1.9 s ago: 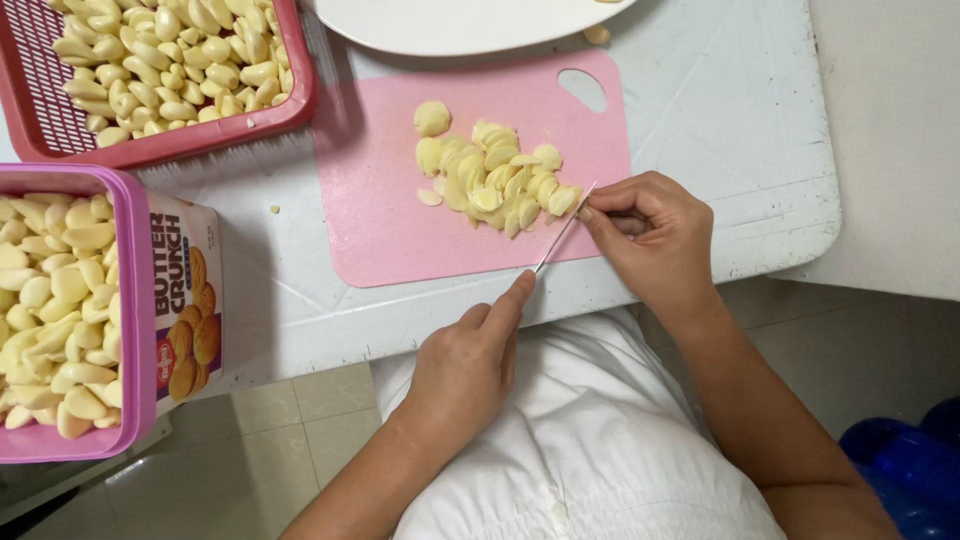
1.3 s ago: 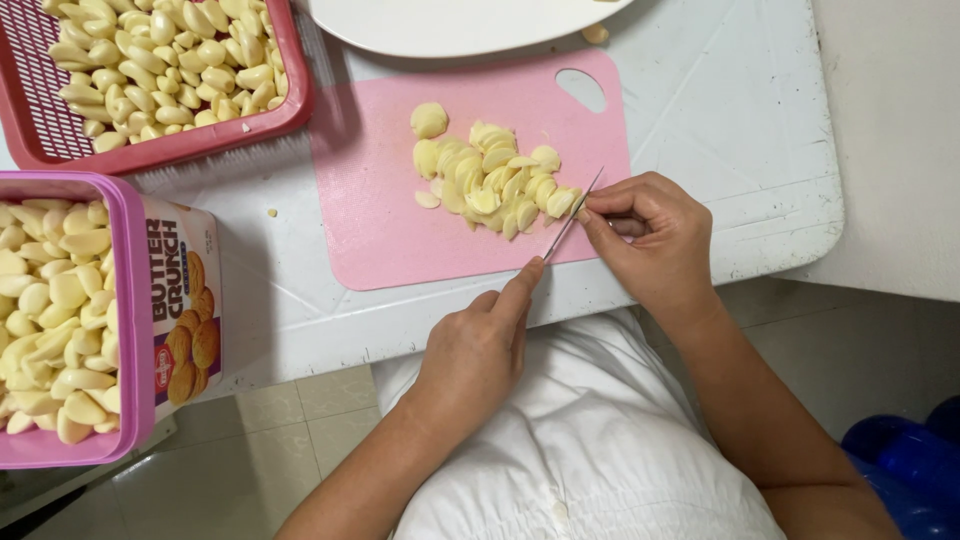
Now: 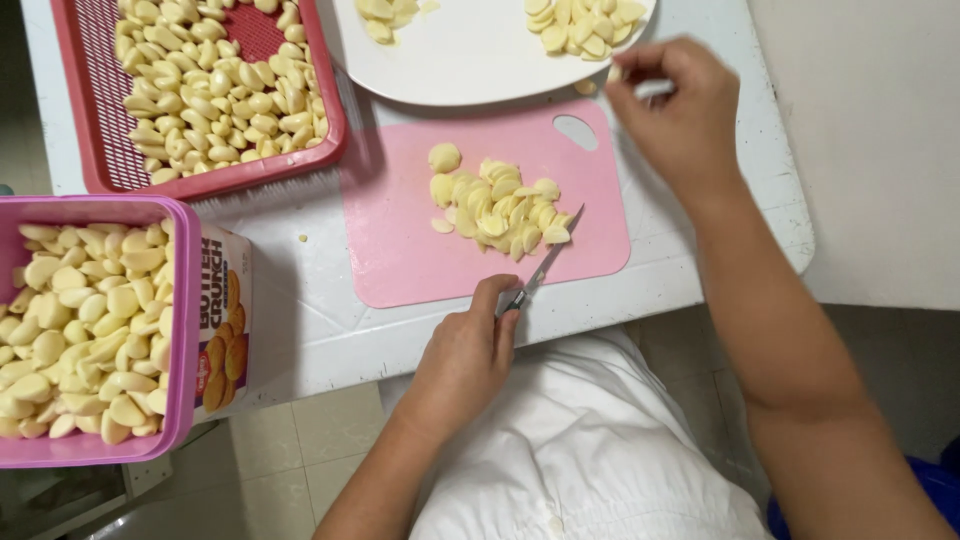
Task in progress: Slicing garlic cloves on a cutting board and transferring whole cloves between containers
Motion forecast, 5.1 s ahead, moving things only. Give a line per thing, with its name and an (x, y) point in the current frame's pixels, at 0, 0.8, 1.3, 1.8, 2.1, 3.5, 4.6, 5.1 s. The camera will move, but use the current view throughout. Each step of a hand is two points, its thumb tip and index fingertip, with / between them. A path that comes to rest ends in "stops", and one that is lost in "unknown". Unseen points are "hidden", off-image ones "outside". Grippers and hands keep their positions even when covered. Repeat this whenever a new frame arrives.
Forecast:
green-handled knife: (540, 270) (543, 268) (544, 264) (553, 265) (549, 262) (561, 263) stops
garlic clove piece: (585, 87) (581, 89) (590, 196) (587, 226) (585, 234) (580, 244) stops
left hand: (511, 316)/(515, 285) (514, 316)/(515, 288) (512, 323)/(515, 285) (523, 319)/(527, 285) (519, 318)/(522, 279) (520, 333)/(535, 295) (523, 319)/(537, 283) (521, 333)/(536, 296)
right hand: (614, 80)/(616, 66) (586, 93)/(591, 93) (598, 209)/(598, 189) (596, 237)/(595, 214) (587, 240)/(589, 221) (582, 246)/(588, 235) stops

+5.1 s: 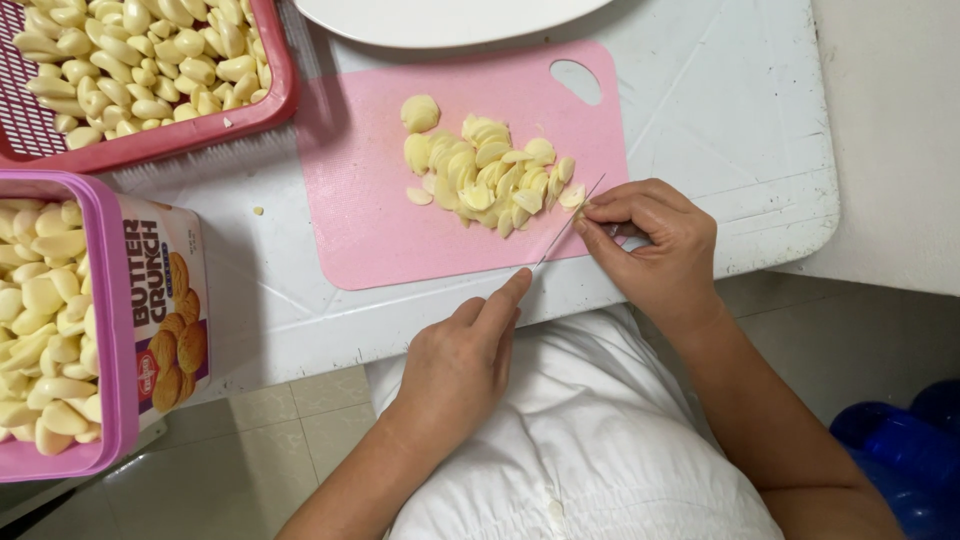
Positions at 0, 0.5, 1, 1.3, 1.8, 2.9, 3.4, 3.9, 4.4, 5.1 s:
green-handled knife: (558, 239) (559, 237) (568, 223) (560, 228) (560, 236) (562, 237) (563, 234) (572, 220) (563, 231) (563, 234)
left hand: (508, 318)/(525, 278) (507, 313)/(526, 275) (519, 297)/(538, 260) (511, 307)/(528, 266) (508, 314)/(528, 273) (507, 318)/(526, 276) (508, 309)/(528, 273) (518, 296)/(542, 256) (511, 310)/(530, 269) (508, 309)/(528, 273)

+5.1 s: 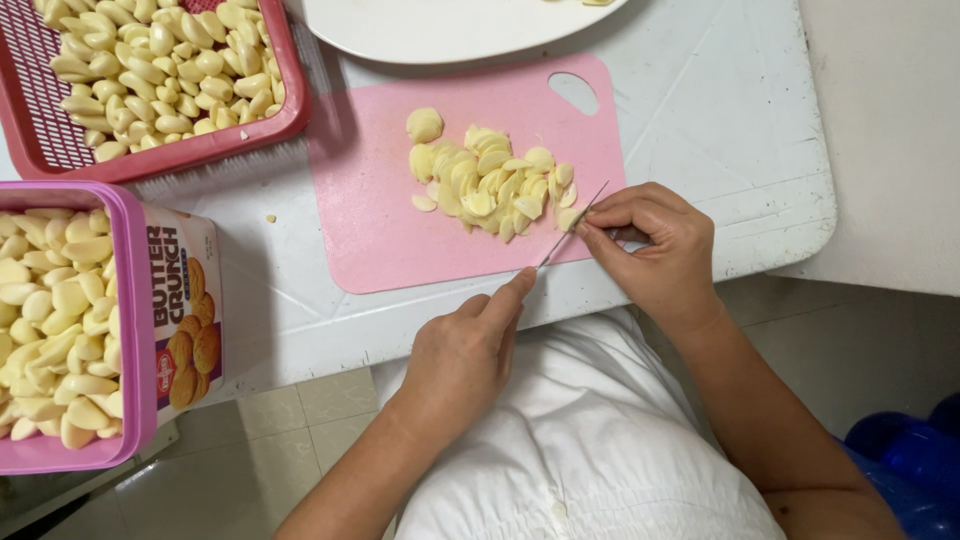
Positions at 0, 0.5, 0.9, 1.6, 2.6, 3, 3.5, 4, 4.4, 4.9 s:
green-handled knife: (562, 239) (572, 226) (550, 234) (560, 244) (556, 241) (562, 244) (564, 240) (575, 227) (564, 237) (516, 237)
left hand: (510, 312)/(529, 277) (522, 302)/(540, 264) (501, 305)/(519, 269) (506, 319)/(525, 284) (506, 309)/(525, 274) (506, 320)/(527, 281) (512, 315)/(531, 279) (523, 307)/(543, 266) (514, 312)/(531, 270) (484, 289)/(485, 253)

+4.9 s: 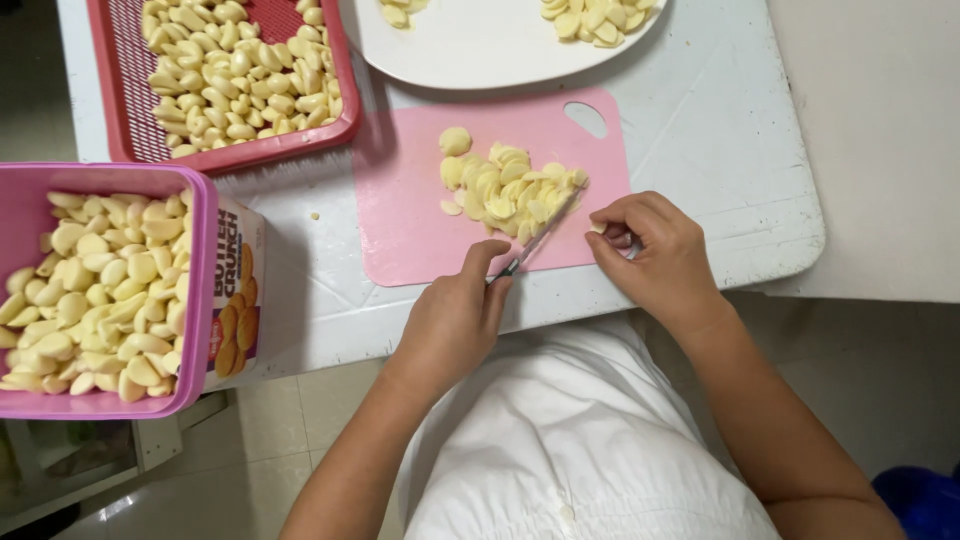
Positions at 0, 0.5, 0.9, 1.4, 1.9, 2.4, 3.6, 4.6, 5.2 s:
green-handled knife: (534, 240) (496, 227) (481, 209) (476, 207) (427, 207) (420, 207) outside outside outside
pink cutting board: (492, 187) (492, 187) (492, 187) (492, 187) (492, 187) (502, 190) outside outside outside
pile of garlic slices: (507, 187) (507, 188) (507, 188) (507, 188) (507, 188) (514, 191) outside outside outside
garlic clove piece: (597, 228) (594, 220) (621, 124) outside hidden hidden hidden hidden hidden
left hand: (504, 285)/(505, 254) (460, 275)/(463, 243) (451, 264)/(458, 234) (448, 265)/(453, 231) (400, 250)/(397, 233) (396, 247)/(383, 226) (498, 82)/(522, 17) (386, 31)/(398, 20) outside
right hand: (597, 232)/(598, 224) (609, 229)/(600, 212) (627, 135)/(631, 113) outside (632, 156)/(631, 120) (633, 147)/(635, 117) outside outside outside

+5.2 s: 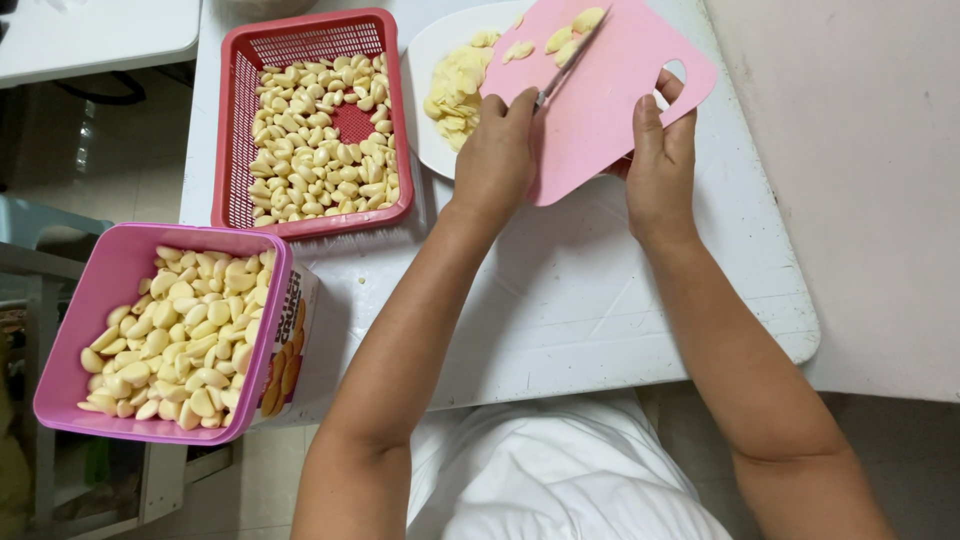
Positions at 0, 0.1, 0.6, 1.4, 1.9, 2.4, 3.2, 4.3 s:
green-handled knife: (564, 69) (552, 64) (477, 84) (475, 96) (471, 100) (524, 108) (470, 104) (402, 87)
pink cutting board: (594, 87) (596, 90) (617, 97) (656, 97) (650, 99) (637, 105) (657, 166) (609, 116)
pile of garlic slices: (459, 87) (459, 87) (464, 77) (480, 83) (477, 87) (465, 95) stops
left hand: (532, 119)/(530, 89) (525, 112)/(521, 88) (446, 136)/(455, 122) (448, 152)/(457, 125) (443, 157)/(448, 134) (485, 160)/(497, 128) (445, 159)/(456, 104) (365, 121)/(374, 106)
right hand: (651, 101)/(655, 72) (649, 105)/(654, 76) (687, 109)/(688, 84) (727, 119)/(728, 90) (721, 126)/(723, 96) (719, 134)/(713, 98) (771, 201)/(754, 159) (718, 109)/(704, 70)

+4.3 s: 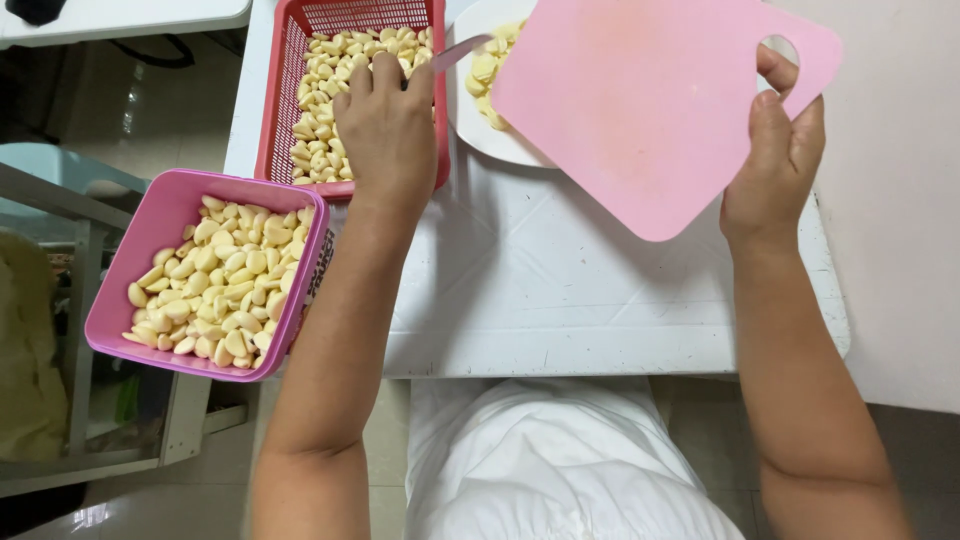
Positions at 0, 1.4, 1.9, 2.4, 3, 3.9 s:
green-handled knife: (447, 58) (486, 223) (514, 280) (494, 297) stops
pink cutting board: (655, 93) (609, 266) (583, 273) (562, 279) stops
left hand: (408, 90)/(418, 76) (432, 292)/(448, 251) (473, 317)/(487, 285) (347, 300)/(307, 262) (289, 304)/(276, 271) (282, 295)/(255, 266)
right hand: (767, 95)/(757, 55) (746, 249)/(725, 221) unknown

